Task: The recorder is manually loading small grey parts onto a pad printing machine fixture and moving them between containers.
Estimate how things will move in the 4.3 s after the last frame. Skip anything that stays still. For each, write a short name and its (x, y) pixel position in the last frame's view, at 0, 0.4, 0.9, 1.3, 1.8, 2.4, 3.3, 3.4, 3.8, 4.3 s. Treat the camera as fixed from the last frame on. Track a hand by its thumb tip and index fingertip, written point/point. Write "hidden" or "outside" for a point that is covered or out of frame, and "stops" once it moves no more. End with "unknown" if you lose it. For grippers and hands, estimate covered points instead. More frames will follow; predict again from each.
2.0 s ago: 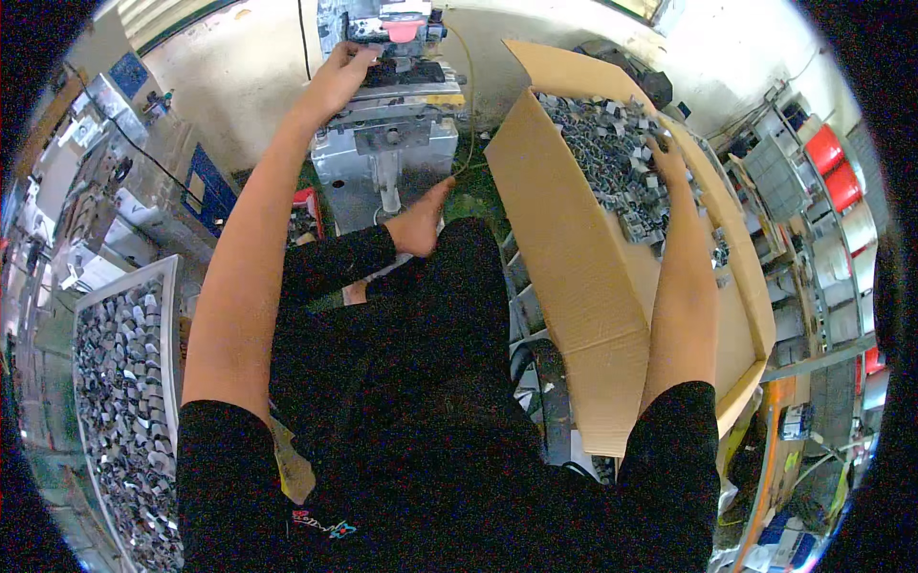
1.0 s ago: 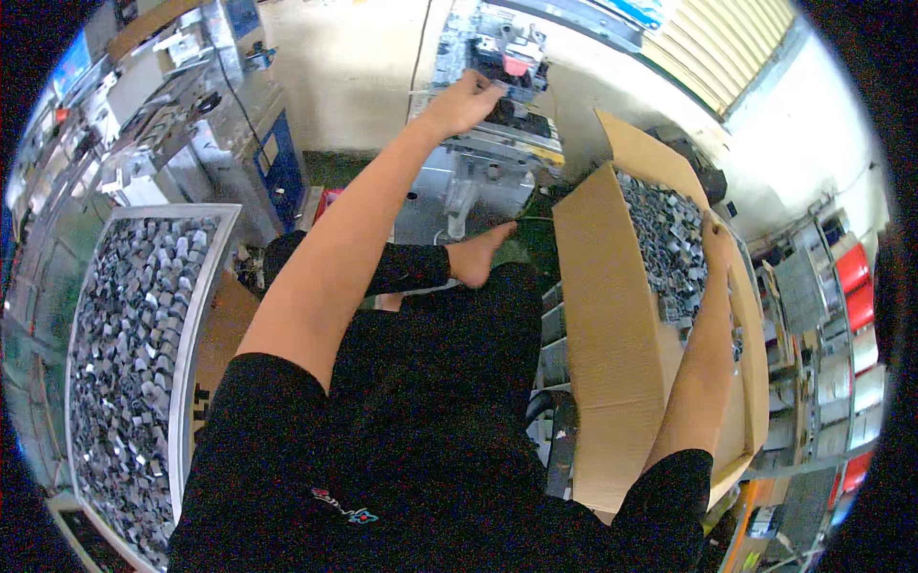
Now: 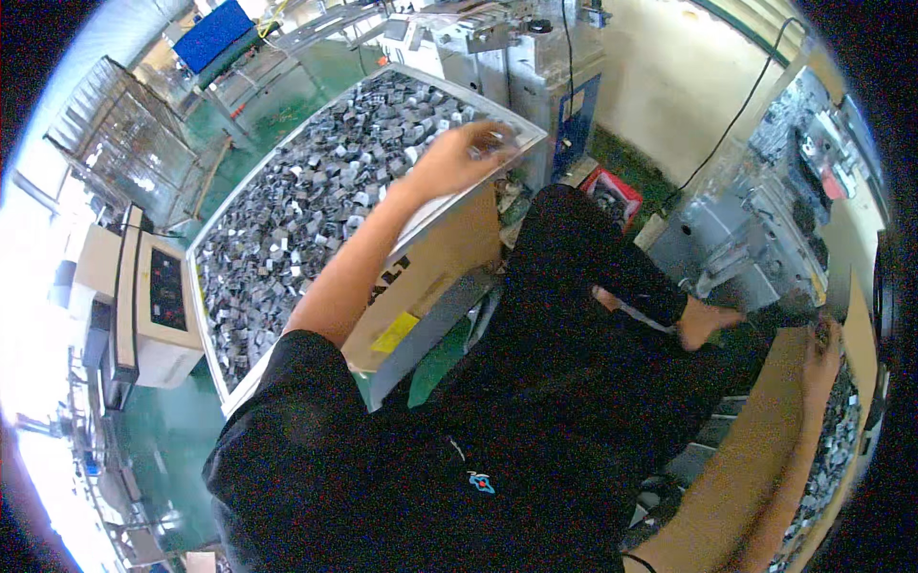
small grey curved part: (509, 140) (410, 156) (404, 173) hidden hidden hidden hidden hidden hidden hidden
small grey curved part: (807, 221) (807, 221) (807, 221) (807, 221) (807, 221) (807, 221) (811, 181) (808, 179) (589, 147) (422, 155)
small grey curved part: (818, 322) (816, 331) (814, 323) (824, 330) (803, 335) (833, 312) (813, 224) (813, 226) hidden hidden
left hand: (511, 156)/(503, 139) (410, 170)/(404, 155) (410, 187)/(403, 166) (439, 133)/(437, 124) (775, 206)/(776, 201) (809, 249)/(807, 212) (818, 194)/(796, 169) (811, 195)/(797, 171) (591, 154)/(585, 138) (426, 167)/(412, 150)
right hand: (816, 333)/(826, 315) (815, 339)/(820, 326) (814, 337)/(818, 320) (823, 339)/(830, 322) (797, 348)/(809, 327) (830, 325)/(838, 314) (809, 226)/(815, 220) (810, 229)/(816, 224) (811, 245)/(818, 228) (807, 252)/(827, 243)

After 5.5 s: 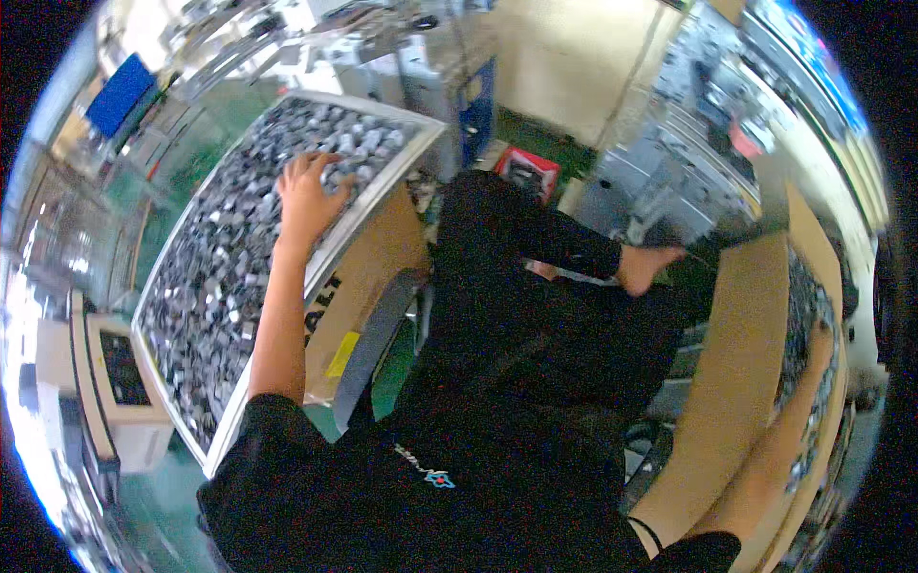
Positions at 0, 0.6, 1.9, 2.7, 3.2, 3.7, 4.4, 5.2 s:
small grey curved part: hidden (710, 132) (710, 132) (710, 132) (711, 114) (718, 114) (515, 169) (318, 172)
small grey curved part: hidden hidden (829, 296) (808, 228) (740, 141) (738, 151) (732, 139) (732, 139)
left hand: (351, 178)/(340, 162) (696, 130)/(699, 120) (722, 139)/(711, 122) (723, 147)/(714, 122) (718, 120)/(695, 97) (723, 120)/(703, 99) (505, 172)/(510, 157) (320, 178)/(307, 167)
right hand: (816, 308)/(823, 307) (812, 324)/(814, 328) (827, 290)/(822, 292) (804, 231)/(805, 228) (724, 146)/(730, 141) (719, 163)/(733, 151) (697, 187)/(726, 169) (709, 192)/(730, 172)

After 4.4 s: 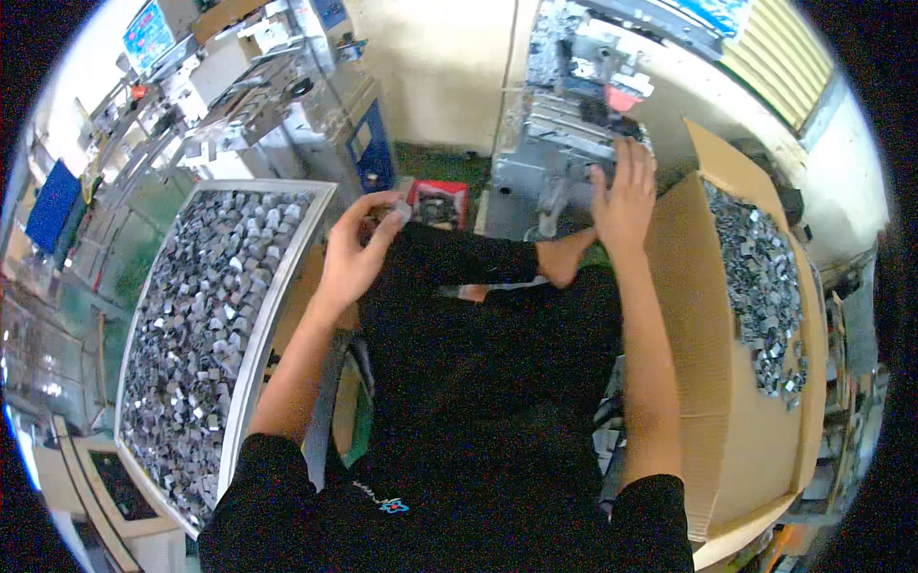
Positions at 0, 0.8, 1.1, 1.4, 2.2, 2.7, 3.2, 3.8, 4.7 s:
small grey curved part: (402, 211) (240, 256) (268, 251) (271, 250) hidden hidden hidden hidden hidden
left hand: (394, 217)/(397, 200) (242, 261)/(229, 253) (274, 257)/(259, 247) (279, 255)/(266, 246) (316, 253)/(309, 245) (418, 307)/(411, 277) (418, 305)/(413, 276) (415, 286)/(417, 266) (587, 132)/(582, 110)
right hand: (596, 167)/(622, 139) (609, 168)/(626, 140) (607, 169)/(625, 141) (608, 168)/(629, 142) (661, 148)/(659, 130) (735, 225)/(740, 222) (755, 225)/(765, 223) (785, 226)/(793, 218) (773, 216)/(773, 213)

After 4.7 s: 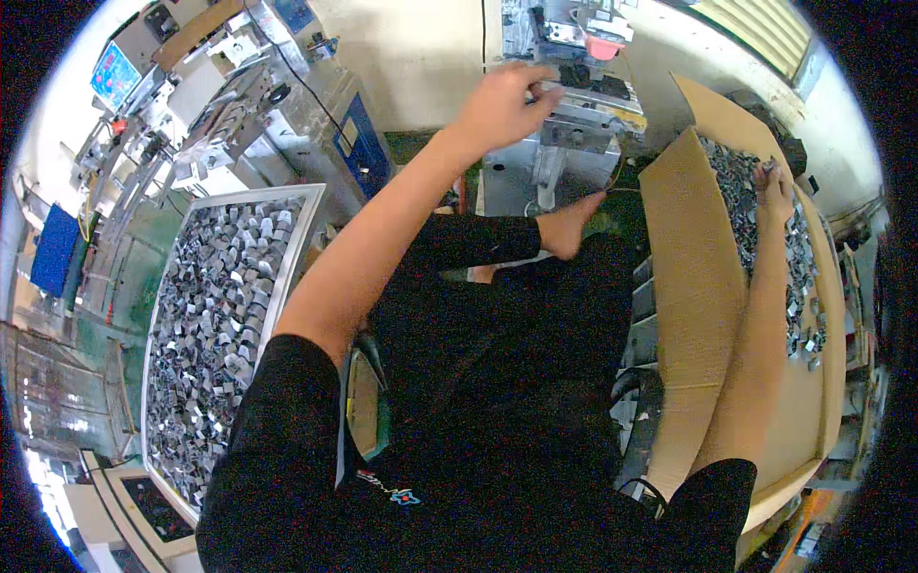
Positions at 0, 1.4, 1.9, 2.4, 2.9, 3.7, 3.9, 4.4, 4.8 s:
small grey curved part: (574, 72) (539, 43) (403, 175) (239, 263) (255, 259) hidden hidden hidden hidden
small grey curved part: (766, 168) (561, 60) (572, 68) hidden hidden hidden hidden hidden hidden
left hand: (539, 98)/(531, 77) (553, 47)/(530, 51) (408, 182)/(395, 163) (249, 264)/(232, 260) (261, 263)/(246, 257) (398, 283)/(361, 251) (397, 283)/(359, 251) unknown
right hand: (744, 153)/(744, 149) (561, 60)/(570, 62) (577, 68)/(582, 68) (648, 96)/(648, 84) (711, 163)/(719, 158) (699, 160)/(707, 161) (696, 157)/(706, 158) (701, 163)/(709, 161) (717, 160)/(724, 154)

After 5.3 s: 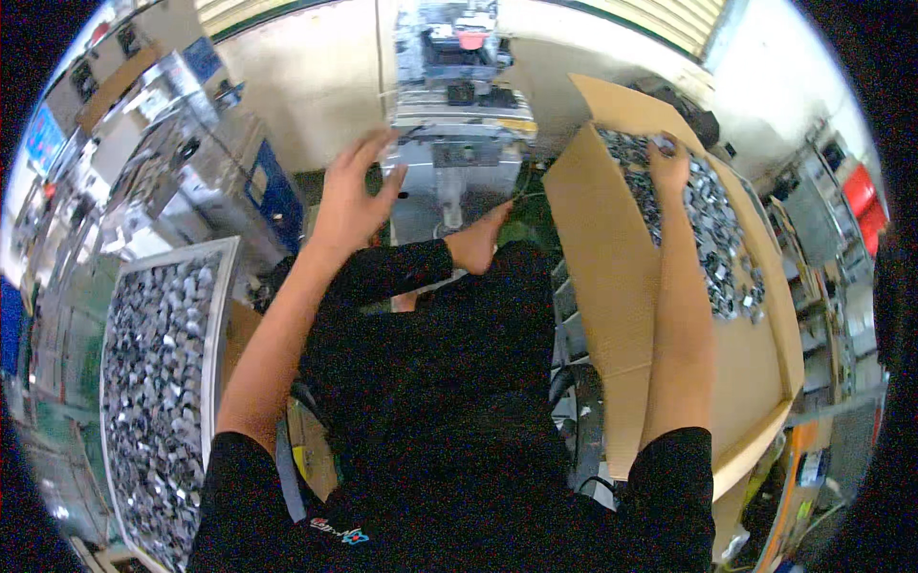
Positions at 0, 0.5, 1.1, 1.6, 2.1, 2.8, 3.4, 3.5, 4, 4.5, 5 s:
small grey curved part: (460, 92) (460, 92) (460, 68) (458, 65) (447, 61) (449, 106) (220, 281) (172, 324) (160, 355) (170, 360) (149, 357)
small grey curved part: (657, 142) (621, 90) (486, 82) (478, 77) (464, 88) (464, 88) hidden hidden hidden hidden hidden
small grey curved part: hidden hidden hidden hidden hidden hidden (686, 132) (678, 99) (667, 124) stops
left hand: (400, 168)/(392, 132) (486, 95)/(469, 81) (467, 66)/(453, 70) (463, 62)/(447, 67) (452, 59)/(440, 67) (442, 117)/(434, 108) (222, 289)/(214, 275) (177, 333)/(166, 323) (161, 363)/(151, 360) (173, 366)/(161, 359) (154, 359)/(142, 355)
right hand: (648, 138)/(662, 134) (620, 92)/(625, 90) (492, 86)/(491, 78) (484, 87)/(492, 86) (590, 103)/(588, 95) (655, 143)/(662, 139) (683, 144)/(683, 123) (674, 107)/(660, 87) (670, 136)/(669, 113) (667, 135)/(668, 120) (663, 132)/(668, 120)

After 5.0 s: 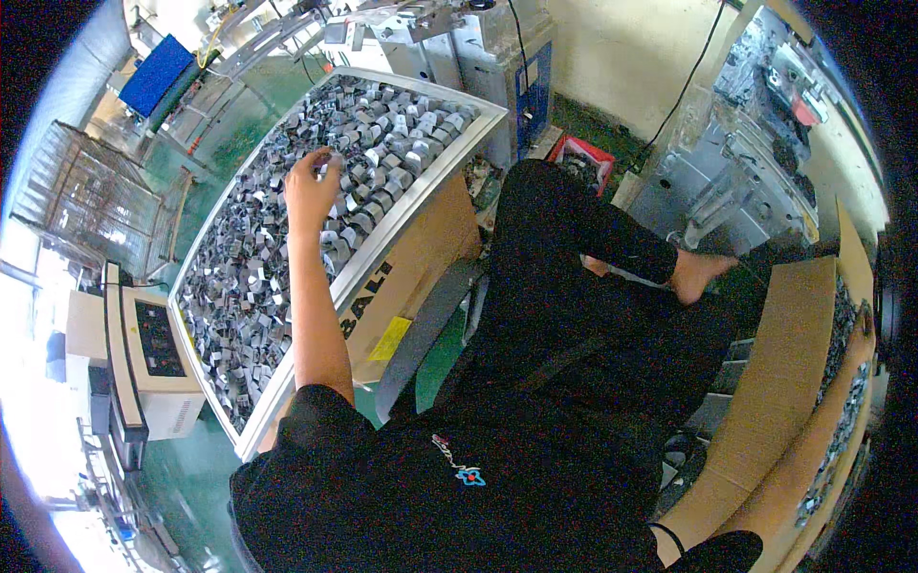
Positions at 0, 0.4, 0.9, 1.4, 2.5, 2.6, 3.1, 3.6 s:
small grey curved part: (333, 158) (340, 166) (358, 164) hidden hidden hidden hidden hidden
small grey curved part: hidden hidden hidden hidden (787, 151) (793, 148) (785, 136) (780, 112)
small grey curved part: (865, 305) (863, 303) (861, 305) (862, 298) (826, 202) (815, 184) (794, 164) (784, 153)
left hand: (339, 162)/(326, 152) (345, 171)/(330, 158) (363, 169)/(348, 155) (391, 97)/(384, 89) (791, 173)/(779, 133) (796, 166)/(780, 129) (793, 140)/(771, 126) (791, 118)/(770, 118)
right hand: (860, 309)/(868, 302) (860, 307)/(866, 301) (862, 306)/(868, 301) (859, 305)/(864, 296) (830, 212)/(831, 203) (822, 200)/(823, 191) (797, 166)/(796, 164) (782, 194)/(803, 166)

